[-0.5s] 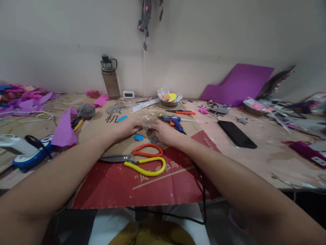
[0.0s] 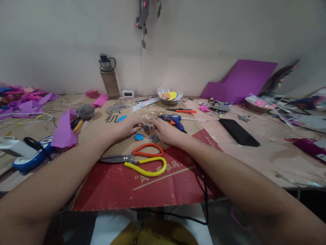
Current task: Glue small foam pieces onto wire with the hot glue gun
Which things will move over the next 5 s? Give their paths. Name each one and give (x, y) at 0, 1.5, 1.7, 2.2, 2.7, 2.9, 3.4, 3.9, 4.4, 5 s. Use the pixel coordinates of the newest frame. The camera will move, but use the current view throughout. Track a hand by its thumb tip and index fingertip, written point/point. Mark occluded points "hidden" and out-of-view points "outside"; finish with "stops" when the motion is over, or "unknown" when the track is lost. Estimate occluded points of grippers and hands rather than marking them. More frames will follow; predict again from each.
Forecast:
blue hot glue gun: (174, 120) (175, 113) (172, 113) (169, 115) stops
right hand: (156, 129)/(148, 125) (174, 125)/(174, 121) (171, 126)/(172, 121) (170, 127)/(172, 126) (168, 129)/(168, 124) stops

